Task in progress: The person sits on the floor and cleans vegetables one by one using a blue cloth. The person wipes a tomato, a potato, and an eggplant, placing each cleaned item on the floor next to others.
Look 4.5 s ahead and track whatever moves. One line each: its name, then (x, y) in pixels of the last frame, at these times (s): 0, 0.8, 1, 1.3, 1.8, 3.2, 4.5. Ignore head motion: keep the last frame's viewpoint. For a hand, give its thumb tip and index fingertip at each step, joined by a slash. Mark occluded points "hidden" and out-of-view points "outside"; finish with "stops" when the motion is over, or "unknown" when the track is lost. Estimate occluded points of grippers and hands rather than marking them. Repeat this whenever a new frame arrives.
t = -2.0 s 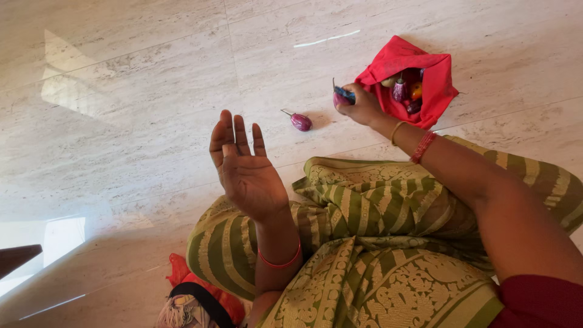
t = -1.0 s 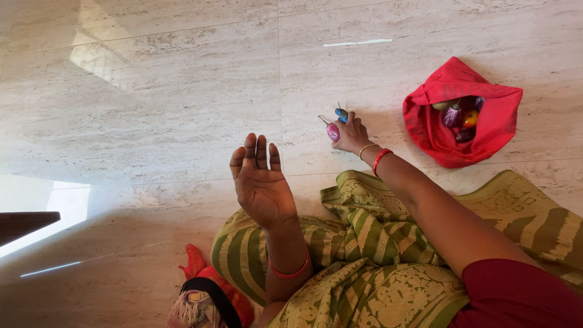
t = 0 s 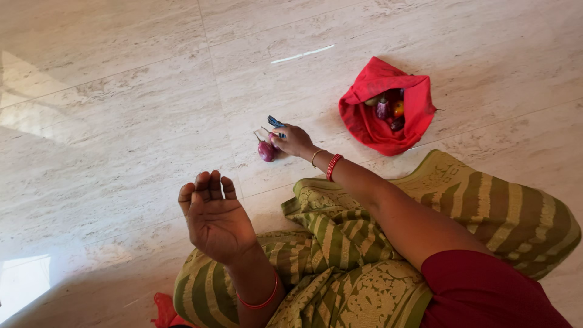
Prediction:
blue cloth: (276, 124) (400, 97) (400, 100) (395, 105) hidden (367, 170) (365, 189)
red-yellow tomato: (399, 109) hidden hidden hidden hidden (326, 153) (328, 153)
left hand: (193, 199)/(189, 186) (210, 195)/(207, 182) (213, 194)/(211, 183) (218, 191)/(215, 180) (226, 188)/(227, 175) (293, 187)/(314, 164) (297, 186)/(314, 171)
right hand: (274, 140)/(276, 133) (392, 115)/(392, 96) (388, 123)/(395, 108) (386, 128)/(391, 109) (384, 121)/(384, 108) (366, 177)/(366, 154) (358, 189)/(349, 187)

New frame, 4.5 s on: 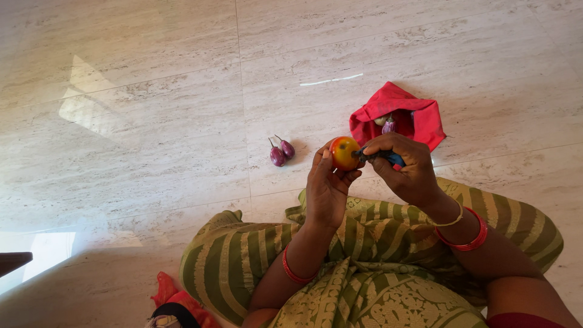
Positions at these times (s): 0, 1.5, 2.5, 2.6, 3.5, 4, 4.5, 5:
blue cloth: (383, 157) (367, 169) (380, 155) (380, 150) (383, 154) (363, 169) (374, 162) (381, 151)
red-yellow tomato: (344, 153) (339, 149) (345, 160) (347, 161) (350, 158) (329, 151) (336, 153) (346, 156)
left hand: (324, 152)/(338, 144) (325, 154)/(329, 139) (337, 159)/(340, 144) (333, 158)/(343, 145) (345, 164)/(338, 139) (333, 158)/(316, 141) (320, 156)/(324, 143) (325, 156)/(339, 135)
right hand: (376, 158)/(369, 153) (358, 169)/(351, 160) (366, 150)/(363, 140) (366, 146)/(364, 136) (368, 151)/(368, 144) (350, 170)/(356, 162) (359, 159)/(363, 155) (371, 149)/(372, 144)

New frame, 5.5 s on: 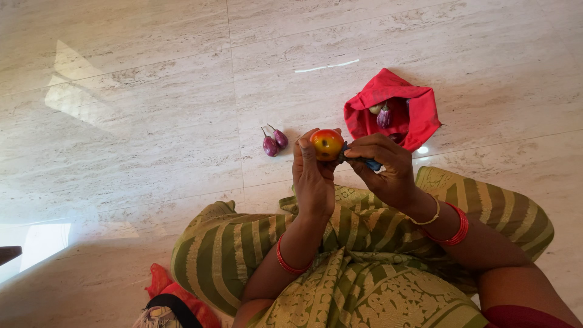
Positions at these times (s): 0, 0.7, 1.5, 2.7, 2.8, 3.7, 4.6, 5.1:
blue cloth: (361, 159) (383, 144) stops
red-yellow tomato: (326, 145) (344, 146) stops
left hand: (301, 145)/(320, 134) (327, 146)/(338, 126) (330, 145)/(340, 129) (328, 147)/(339, 130) (327, 146)/(339, 129) (326, 146)/(338, 129) (329, 146)/(333, 127) (355, 156)/(335, 126)
right hand: (350, 160)/(350, 153) (367, 143)/(366, 134) (367, 143)/(366, 132) (367, 143)/(365, 133) (367, 143)/(365, 133) (366, 144)/(364, 134) (364, 146)/(363, 136) (369, 145)/(376, 135)

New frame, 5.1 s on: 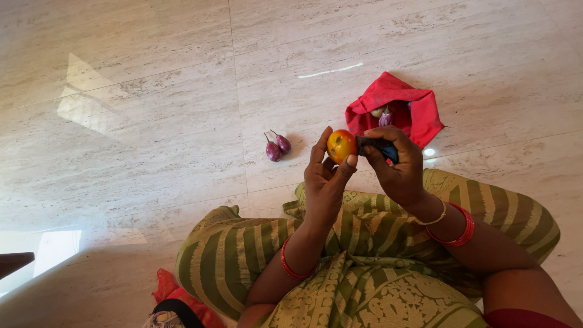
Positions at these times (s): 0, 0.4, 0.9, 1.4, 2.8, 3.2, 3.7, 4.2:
blue cloth: (379, 148) (370, 156) (366, 156) (384, 147) (364, 153) (363, 158) (380, 144) (365, 149)
red-yellow tomato: (342, 147) (339, 143) (336, 144) (356, 152) (341, 146) (332, 143) (352, 151) (340, 147)
left hand: (352, 158)/(332, 129) (341, 155)/(329, 131) (330, 153)/(325, 129) (352, 159)/(348, 132) (329, 151)/(333, 131) (316, 148)/(325, 132) (353, 160)/(347, 133) (342, 153)/(339, 131)
right hand: (366, 147)/(372, 137) (356, 162)/(363, 152) (358, 159)/(359, 153) (374, 148)/(380, 143) (354, 162)/(356, 149) (354, 161)/(352, 153) (371, 143)/(371, 131) (359, 155)/(358, 144)

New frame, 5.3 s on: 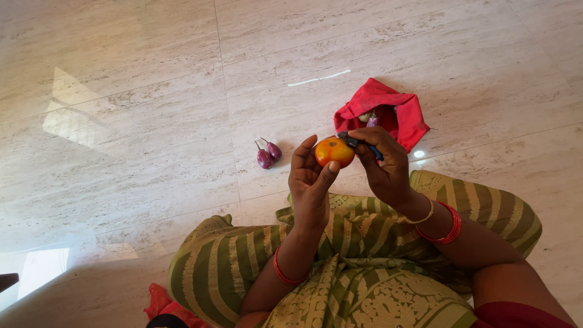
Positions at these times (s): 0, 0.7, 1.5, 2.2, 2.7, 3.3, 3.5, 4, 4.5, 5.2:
blue cloth: (361, 145) (351, 150) (343, 162) (363, 145) (344, 152) (347, 155) (352, 150) (349, 153) (342, 160) (351, 160)
red-yellow tomato: (334, 152) (339, 158) (311, 147) (339, 154) (322, 148) (320, 150) (328, 152) (332, 153) (313, 149) (321, 151)
left hand: (333, 163)/(318, 138) (347, 167)/(333, 134) (308, 158)/(291, 136) (342, 163)/(331, 136) (322, 157)/(310, 133) (308, 157)/(302, 135) (322, 158)/(317, 139) (337, 163)/(322, 138) (307, 157)/(298, 136) (309, 159)/(308, 146)
right hand: (357, 145)/(352, 134) (352, 154)/(348, 145) (339, 168)/(334, 157) (356, 144)/(353, 135) (341, 160)/(335, 154) (344, 156)/(340, 149) (350, 150)/(346, 142) (347, 155)/(344, 147) (340, 163)/(336, 156) (346, 161)/(346, 154)

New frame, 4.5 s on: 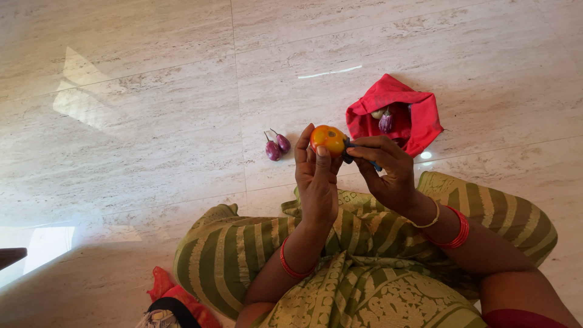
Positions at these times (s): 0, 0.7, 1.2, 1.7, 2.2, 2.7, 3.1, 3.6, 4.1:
blue cloth: (357, 154) (366, 155) (379, 144) (365, 151) (353, 165) (369, 153) (375, 147) (369, 151) (367, 155)
red-yellow tomato: (327, 141) (336, 144) (353, 147) (340, 147) (326, 143) (336, 146) (351, 153) (338, 149) (334, 148)
left hand: (321, 149)/(312, 127) (323, 151)/(322, 138) (353, 159)/(337, 140) (349, 155)/(335, 130) (325, 149)/(318, 133) (338, 152)/(330, 137) (365, 163)/(345, 132) (340, 157)/(326, 128) (330, 152)/(325, 137)
right hand: (355, 157)/(351, 149) (361, 155)/(361, 148) (375, 144)/(374, 138) (364, 152)/(360, 146) (347, 167)/(345, 160) (362, 152)/(362, 148) (370, 146)/(369, 141) (361, 151)/(360, 143) (361, 155)/(362, 149)

